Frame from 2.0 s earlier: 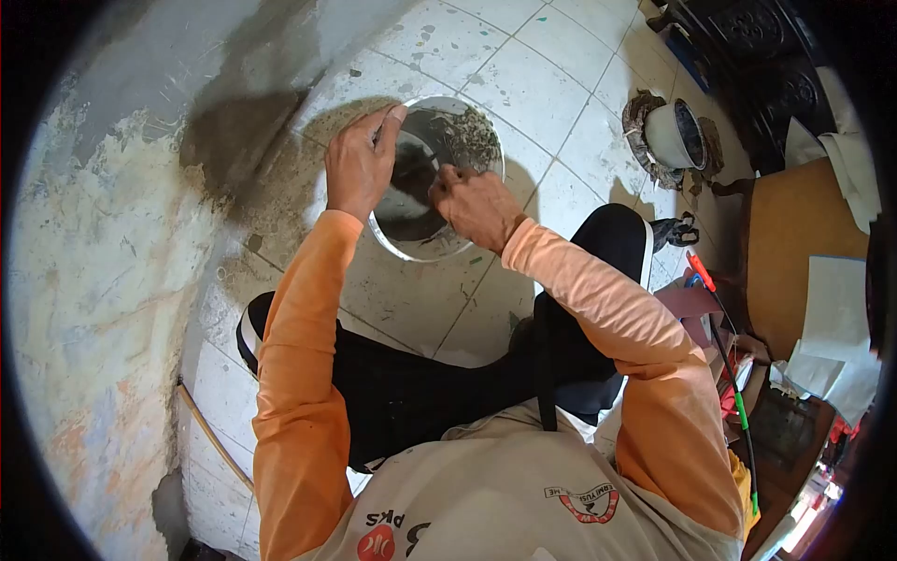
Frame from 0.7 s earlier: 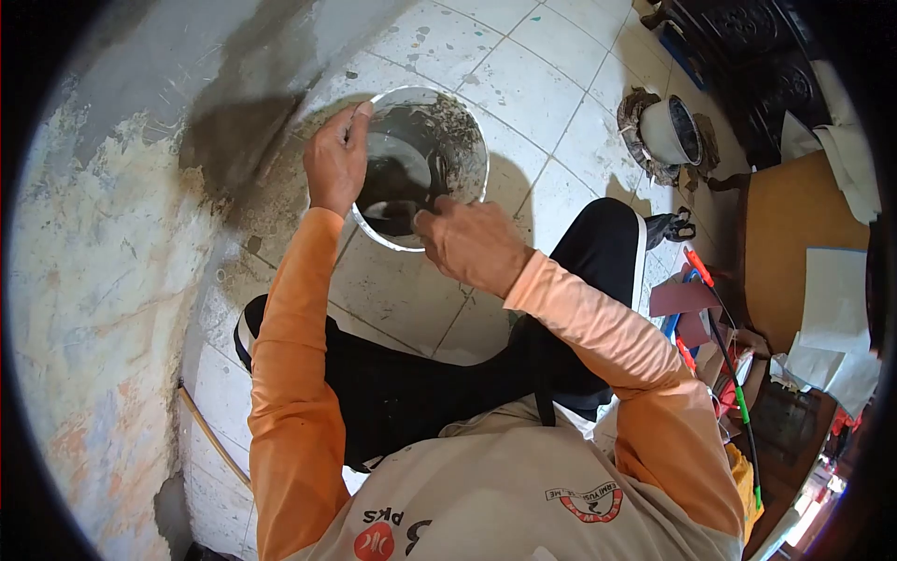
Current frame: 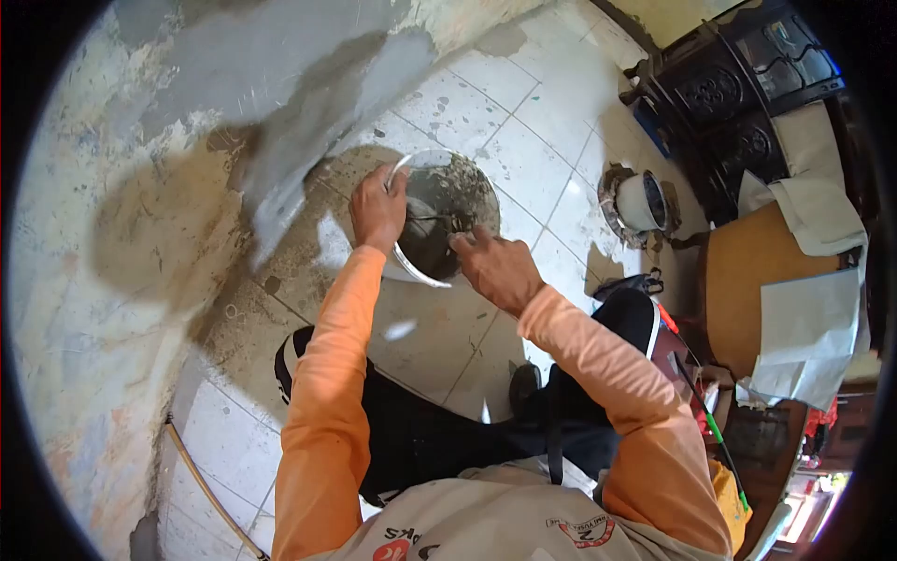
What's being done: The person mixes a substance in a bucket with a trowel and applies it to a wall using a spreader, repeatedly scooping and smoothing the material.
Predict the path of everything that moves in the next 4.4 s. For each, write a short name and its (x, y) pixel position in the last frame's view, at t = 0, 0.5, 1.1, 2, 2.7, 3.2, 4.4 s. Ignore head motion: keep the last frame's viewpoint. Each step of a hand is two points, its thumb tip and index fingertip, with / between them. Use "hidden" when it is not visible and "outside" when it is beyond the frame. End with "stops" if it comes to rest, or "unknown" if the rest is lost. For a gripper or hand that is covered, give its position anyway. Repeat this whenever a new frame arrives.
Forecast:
white plastic mortar bucket: (440, 219) (413, 209) (466, 192) (471, 189) (492, 178) (472, 177) (419, 202)
metal trowel: (446, 224) (446, 209) (444, 177) (438, 185) (463, 186) (436, 176) (385, 215)
red plastic spreader: hidden hidden hidden (624, 211) (639, 211) (653, 197) (504, 228)
left hand: (399, 165)/(394, 161) (371, 160)/(363, 159) (454, 210)/(448, 186) (456, 218)/(440, 203) (480, 203)/(458, 192) (447, 191)/(431, 175) (385, 229)/(356, 233)
right hand: (469, 259)/(464, 242) (482, 224)/(475, 210) (507, 192)/(489, 177) (623, 198)/(626, 202) (642, 202)/(642, 204) (658, 191)/(662, 188) (514, 245)/(532, 233)

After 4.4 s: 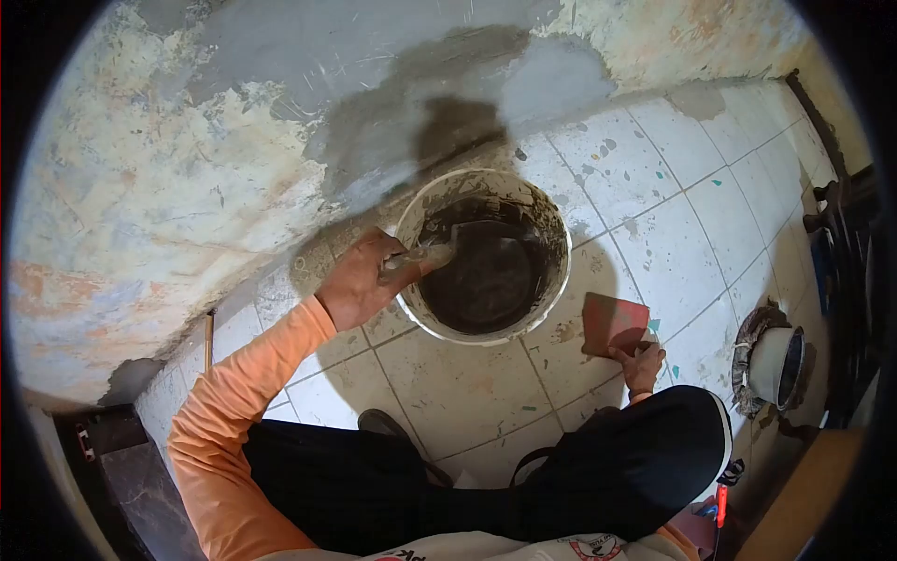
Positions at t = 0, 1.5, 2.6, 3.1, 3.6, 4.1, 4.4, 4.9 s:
metal trowel: (437, 254) (449, 237) (445, 297) (438, 291) (436, 289) (402, 283) (426, 259) (817, 351)
red plastic spreader: (614, 325) (628, 268) (529, 210) (467, 243) (470, 241) (509, 224) (629, 189) (699, 353)
left hand: (421, 272)/(400, 259) (388, 233)/(385, 258) (371, 407)/(378, 344) (365, 381)/(408, 326) (354, 377)/(397, 325) (328, 393)/(336, 328) (330, 378)/(302, 308) (818, 347)/(799, 334)
right hand: (613, 350)/(643, 346) (639, 288)/(636, 273) (563, 232)/(572, 222) (501, 277)/(514, 264) (508, 270)/(519, 259) (530, 253)/(540, 241) (643, 211)/(631, 192) (700, 368)/(696, 360)

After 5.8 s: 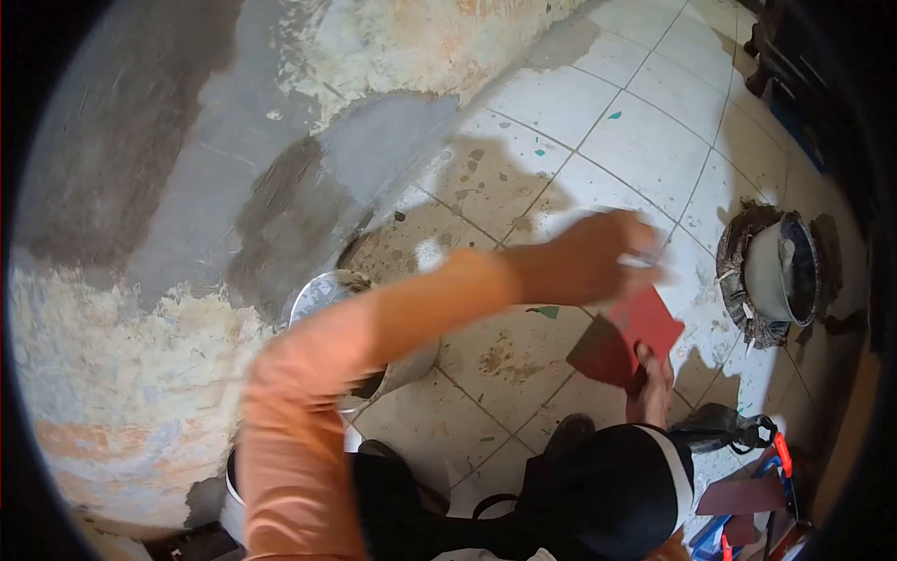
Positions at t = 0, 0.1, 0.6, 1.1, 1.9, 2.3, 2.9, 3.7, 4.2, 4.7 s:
white plastic mortar bucket: (362, 351) (362, 351) (304, 356) (257, 383) (279, 376) (280, 362) (290, 340) (298, 353) (297, 350) (276, 348)
red plastic spreader: (625, 339) (612, 310) (289, 327) (348, 315) (357, 343) (345, 335) (350, 288) (355, 155) (323, 156) (303, 323)
left hand: (660, 285)/(656, 264) (468, 238)/(465, 219) (302, 310)/(297, 302) (274, 328)/(269, 329) (290, 337)/(282, 336) (277, 321)/(277, 325) (264, 310)/(267, 319) (259, 354)/(261, 363) (264, 354)/(264, 358) (270, 330)/(268, 336)
right hand: (647, 348)/(644, 329) (634, 326)/(630, 303) (302, 323)/(296, 308) (349, 311)/(355, 301) (352, 339)/(353, 330) (345, 317)/(344, 314) (358, 264)/(354, 263) (349, 144)/(349, 145) (328, 141)/(331, 142) (302, 314)/(291, 291)

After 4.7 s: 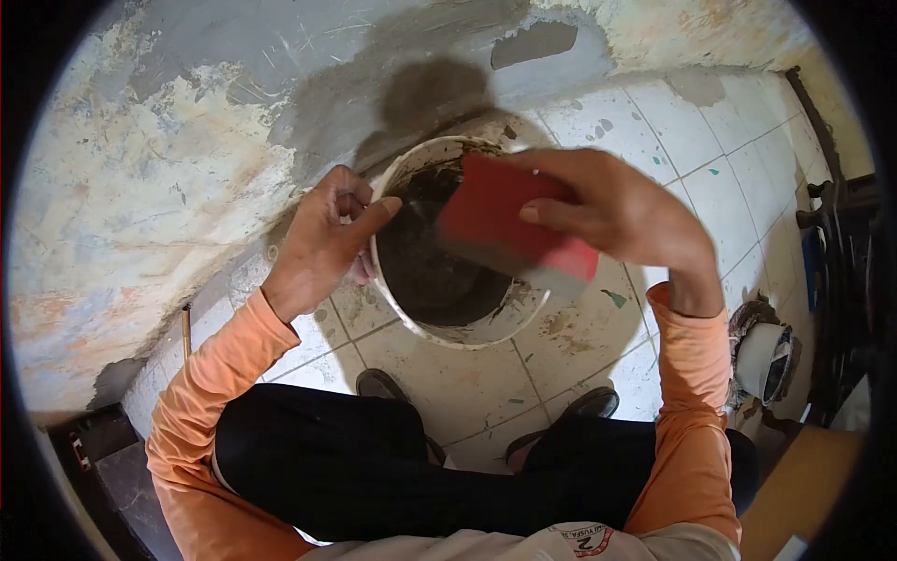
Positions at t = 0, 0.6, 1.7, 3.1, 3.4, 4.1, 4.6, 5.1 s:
white plastic mortar bucket: (455, 245) (516, 283) (464, 242) (393, 249) stops
red plastic spreader: (516, 224) (488, 241) (513, 239) (516, 80) (535, 128) (535, 64) (543, 35) (551, 70)
left hand: (394, 201)/(370, 207) (501, 252)/(462, 240) (395, 191)/(382, 203) (400, 347)/(388, 273) (424, 359)/(421, 282) (421, 381)/(413, 306) (430, 400)/(426, 322) (435, 376)/(429, 294)
right hand: (534, 214)/(507, 166) (458, 245)/(456, 235) (537, 207)/(520, 190) (523, 81)/(544, 72) (537, 135)/(551, 129) (531, 57)/(539, 53) (543, 33)/(554, 26) (547, 64)/(555, 57)

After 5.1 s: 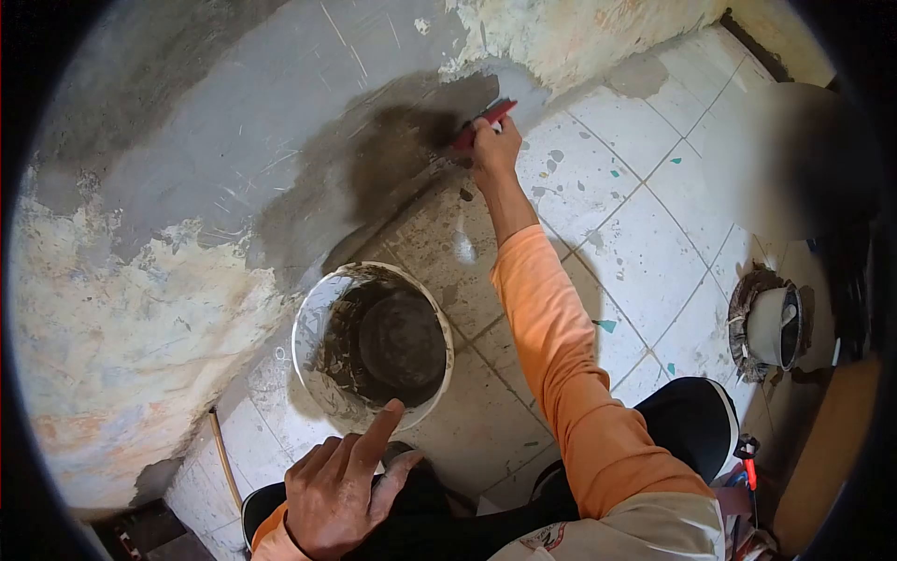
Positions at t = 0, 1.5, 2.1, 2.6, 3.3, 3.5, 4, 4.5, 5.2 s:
white plastic mortar bucket: (373, 348) (373, 348) (397, 348) (436, 351) (465, 338) (448, 338) (418, 334) (358, 359) (349, 371)
red plastic spreader: (481, 128) (447, 155) (449, 323) (418, 316) (450, 335) (450, 332) (448, 314) (471, 193) (424, 187)
left hand: (413, 460)/(387, 406) (284, 353)/(267, 322) (318, 356)/(310, 350) (385, 363)/(365, 347) (438, 354)/(402, 330) (402, 352)/(373, 331) (341, 349)/(328, 335) (287, 388)/(277, 373) (283, 397)/(277, 378)
right hand: (475, 124)/(482, 113) (473, 145)/(463, 134) (458, 306)/(430, 270) (439, 313)/(438, 290) (452, 335)/(440, 319) (461, 324)/(446, 302) (478, 298)/(457, 276) (492, 198)/(490, 179) (425, 180)/(434, 171)

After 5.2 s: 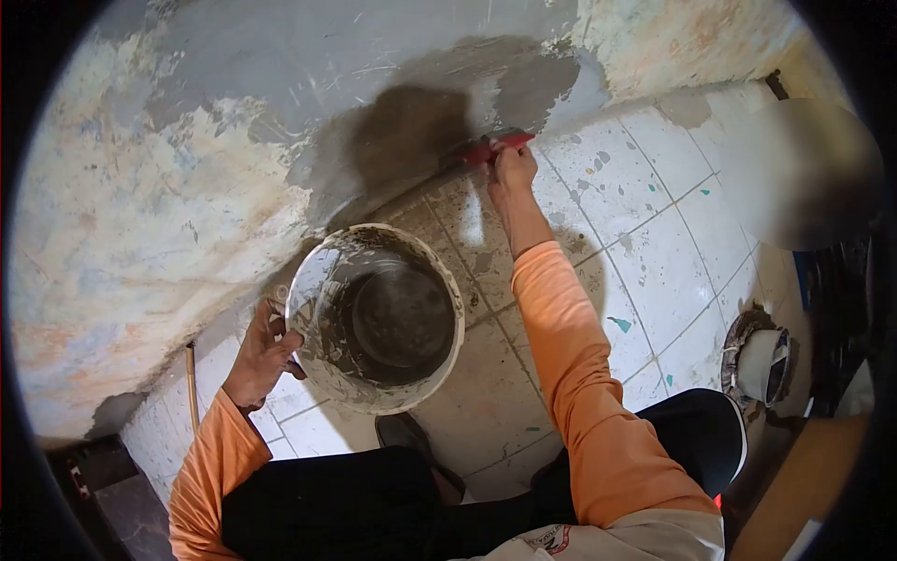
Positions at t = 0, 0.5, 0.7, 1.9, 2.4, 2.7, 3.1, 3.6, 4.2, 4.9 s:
white plastic mortar bucket: (374, 318) (375, 317) (375, 317) (375, 318) (364, 322) (334, 339) stops
red plastic spreader: (488, 149) (491, 72) (523, 108) (532, 88) (527, 140) (469, 190) (464, 166) (467, 140) (459, 165) (487, 154)
left hand: (299, 334)/(293, 312) (301, 333)/(294, 311) (298, 335)/(293, 309) (301, 324)/(294, 308) (290, 340)/(285, 315) (268, 352)/(262, 335) (267, 350)/(263, 333) stops
right hand: (492, 142)/(501, 136) (506, 56)/(515, 58) (547, 105)/(551, 98) (540, 80)/(551, 79) (542, 145)/(547, 130) (480, 197)/(488, 187) (462, 161)/(470, 153) (480, 136)/(486, 128) (461, 157)/(468, 147) (506, 159)/(510, 145)

